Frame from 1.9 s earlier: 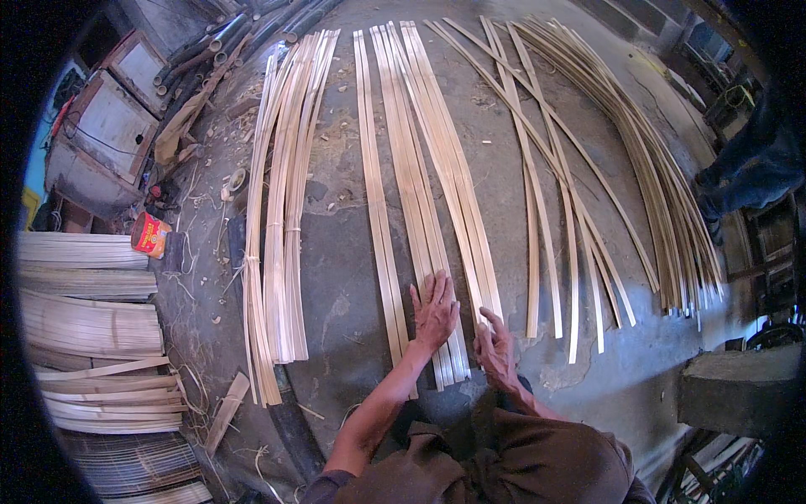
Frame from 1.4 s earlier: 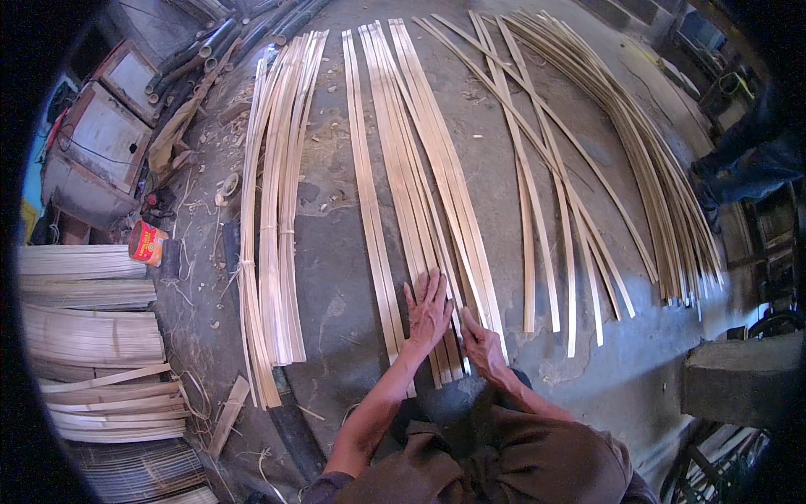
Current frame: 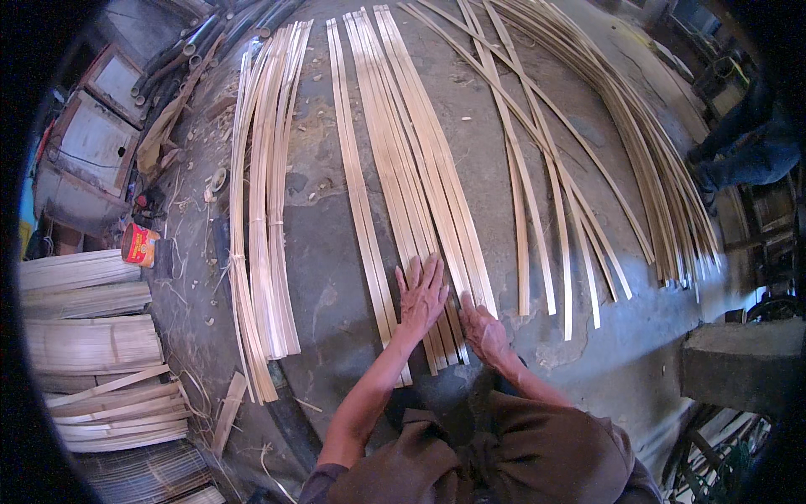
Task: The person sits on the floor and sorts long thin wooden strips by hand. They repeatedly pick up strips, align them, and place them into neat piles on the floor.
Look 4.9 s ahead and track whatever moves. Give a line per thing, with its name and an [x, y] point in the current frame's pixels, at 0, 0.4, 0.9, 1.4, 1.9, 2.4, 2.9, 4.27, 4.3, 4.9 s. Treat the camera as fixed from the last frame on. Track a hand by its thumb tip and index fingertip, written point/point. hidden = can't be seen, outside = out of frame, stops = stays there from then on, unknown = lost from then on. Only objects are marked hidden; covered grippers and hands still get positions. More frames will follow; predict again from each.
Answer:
thin wooden strip: hidden hidden hidden [424, 182] [428, 179] [445, 167] [467, 169] [465, 180] stops
right hand: [464, 316]/[467, 294] [460, 322]/[463, 302] [461, 323]/[464, 302] [463, 323]/[465, 303] [465, 325]/[471, 303] [480, 316]/[486, 292] [507, 293]/[511, 274] [503, 308]/[507, 289] [504, 308]/[508, 288] [404, 348]/[405, 331]

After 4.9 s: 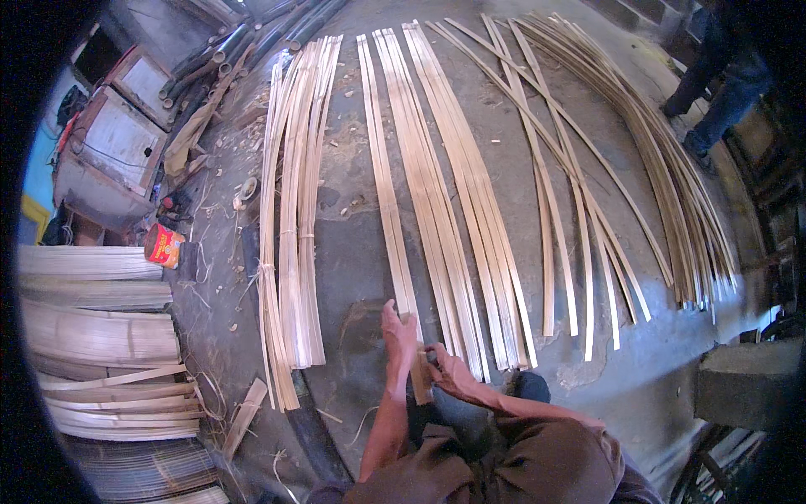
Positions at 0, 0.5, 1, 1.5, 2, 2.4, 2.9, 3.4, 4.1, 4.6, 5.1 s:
thin wooden strip: hidden hidden hidden hidden hidden [466, 203] [466, 203] [459, 204] [424, 200] [396, 211] [393, 216]
left hand: [411, 315]/[393, 302] [428, 300]/[425, 294] [429, 302]/[425, 294] [426, 302]/[414, 293] [429, 306]/[408, 285] [456, 310]/[439, 285] [477, 320]/[470, 291] [477, 319]/[470, 290] [436, 276]/[429, 265] [418, 275]/[405, 262] [411, 297]/[399, 283]
right hand: [429, 364]/[431, 348] [439, 350]/[441, 356] [442, 351]/[437, 343] [443, 349]/[441, 322] [454, 346]/[453, 320] [491, 332]/[496, 306] [494, 332]/[498, 302] [488, 334]/[497, 311] [459, 329]/[467, 303] [429, 338]/[433, 310] [420, 356]/[421, 328]

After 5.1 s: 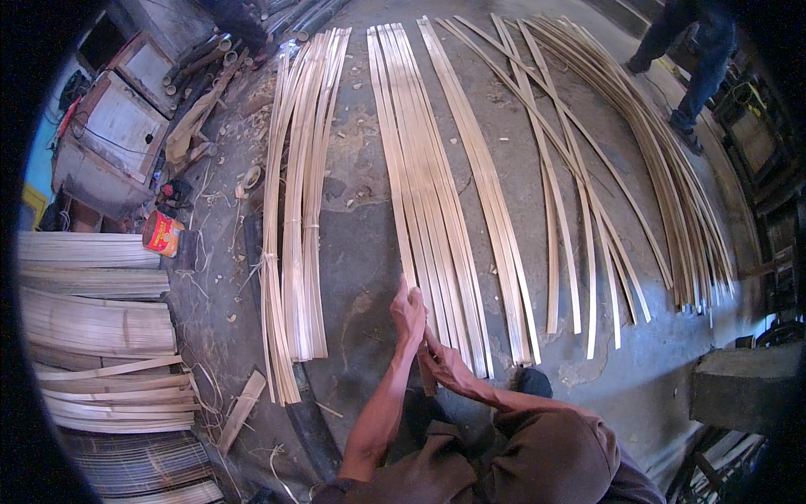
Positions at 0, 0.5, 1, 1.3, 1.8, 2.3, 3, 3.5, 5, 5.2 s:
thin wooden strip: [399, 209] [397, 206] [448, 197] [460, 196] [480, 203] [482, 199] [490, 199] hidden hidden hidden
thin wooden strip: hidden hidden hidden hidden hidden hidden [504, 196] [495, 192] [473, 198] [470, 201]
left hand: [415, 292]/[402, 277] [416, 286]/[400, 271] [477, 271]/[459, 253] [487, 271]/[467, 252] [498, 288]/[491, 280] [495, 289]/[488, 287] [481, 299]/[472, 272] [479, 302]/[471, 275] stops
right hand: [423, 351]/[425, 322] [425, 358]/[427, 323] [480, 336]/[489, 310] [489, 331]/[498, 305] [503, 335]/[509, 313] [501, 333]/[507, 313] [525, 315]/[531, 303] [513, 312]/[520, 295] [495, 323]/[498, 306] [491, 326]/[492, 309]

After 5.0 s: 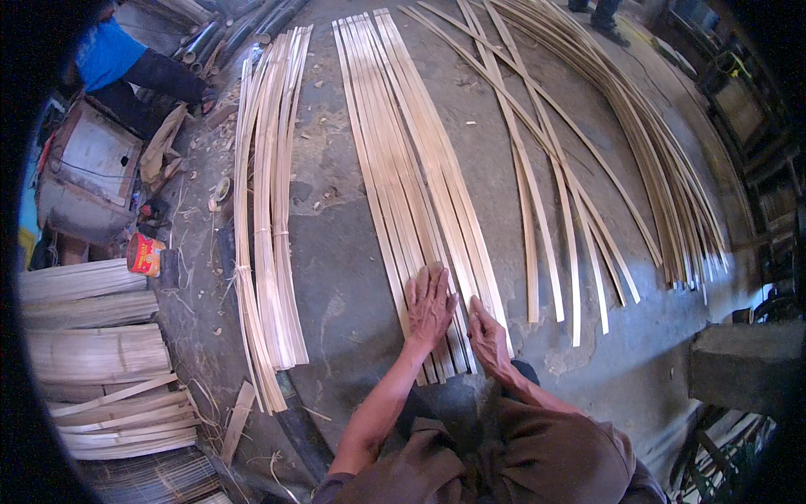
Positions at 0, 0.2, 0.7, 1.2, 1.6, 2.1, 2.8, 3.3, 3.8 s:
left hand: [454, 295]/[444, 270] [453, 297]/[444, 272] [448, 297]/[442, 271] [454, 298]/[450, 273] [461, 301]/[453, 273] [463, 302]/[456, 273] [467, 300]/[459, 271] [459, 298]/[452, 272] [463, 301]/[461, 273]
right hand: [473, 316]/[475, 298] [470, 319]/[470, 301] [466, 322]/[466, 300] [465, 322]/[467, 299] [487, 309]/[489, 287] [494, 308]/[500, 282] [484, 304]/[492, 285] [469, 313]/[473, 288] [483, 300]/[487, 283]

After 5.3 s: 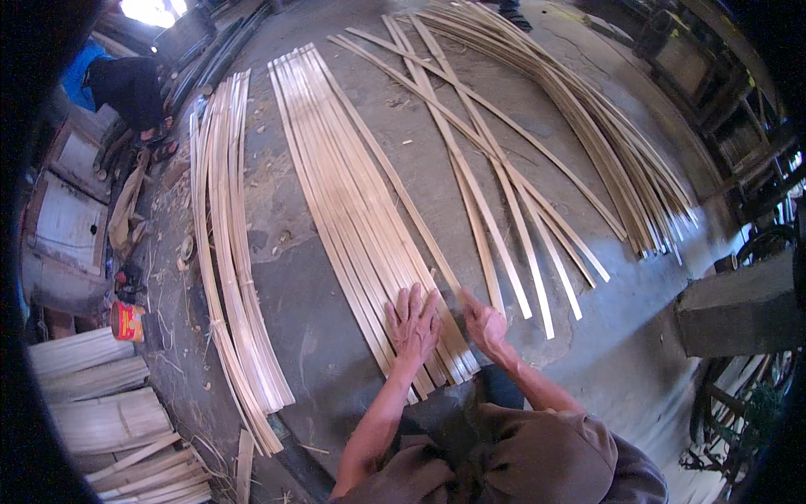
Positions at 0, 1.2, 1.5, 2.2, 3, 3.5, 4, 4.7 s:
thin wooden strip: [403, 197] [464, 174] stops
thin wooden strip: hidden hidden [388, 204] [487, 148] stops
thin wooden strip: hidden hidden hidden hidden hidden [382, 209] [445, 173] [506, 166]
left hand: [437, 319]/[434, 292] [436, 319]/[426, 292] [434, 317]/[416, 288] [436, 318]/[419, 289] [432, 318]/[417, 289] [425, 320]/[412, 291] [427, 318]/[408, 291] [416, 318]/[406, 292]
right hand: [464, 307]/[467, 291] [503, 277]/[508, 259] [448, 316]/[451, 306] [565, 240]/[570, 227] [575, 237]/[580, 224] [437, 320]/[446, 311] [493, 282]/[500, 264] [542, 261]/[550, 244]

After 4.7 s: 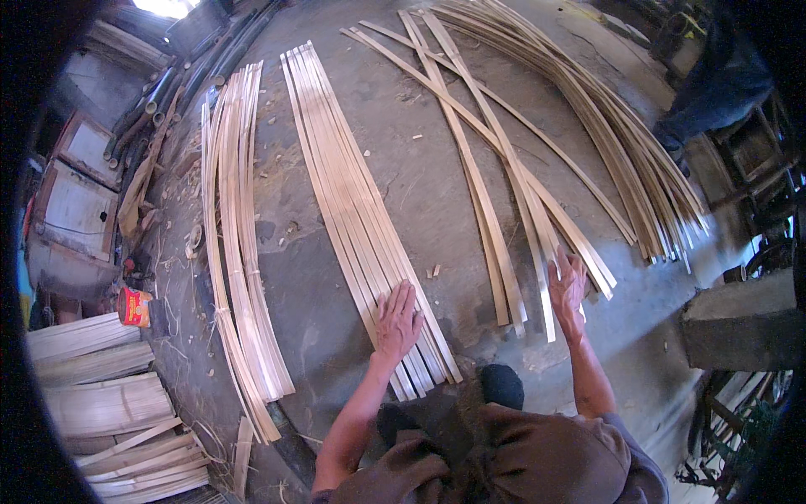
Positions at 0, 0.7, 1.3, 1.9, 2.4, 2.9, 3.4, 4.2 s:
thin wooden strip: [379, 204] [382, 205] [496, 142] [526, 113] [533, 127] stops
thin wooden strip: hidden hidden hidden hidden [376, 210] [394, 202] [464, 150] [479, 168]
thin wooden strip: hidden hidden hidden hidden hidden hidden [366, 206] [384, 199]
left hand: [421, 314]/[411, 287] [419, 315]/[411, 288] [418, 315]/[411, 290] [414, 321]/[407, 296] [410, 315]/[395, 290] [419, 310]/[403, 284] [419, 312]/[400, 286] [430, 300]/[417, 277]
right hand: [550, 263]/[559, 246] [427, 318]/[434, 310] [549, 240]/[553, 228] [595, 195]/[596, 187] [468, 279]/[468, 268] [439, 296]/[440, 294] [495, 259]/[499, 239] [448, 304]/[450, 289]

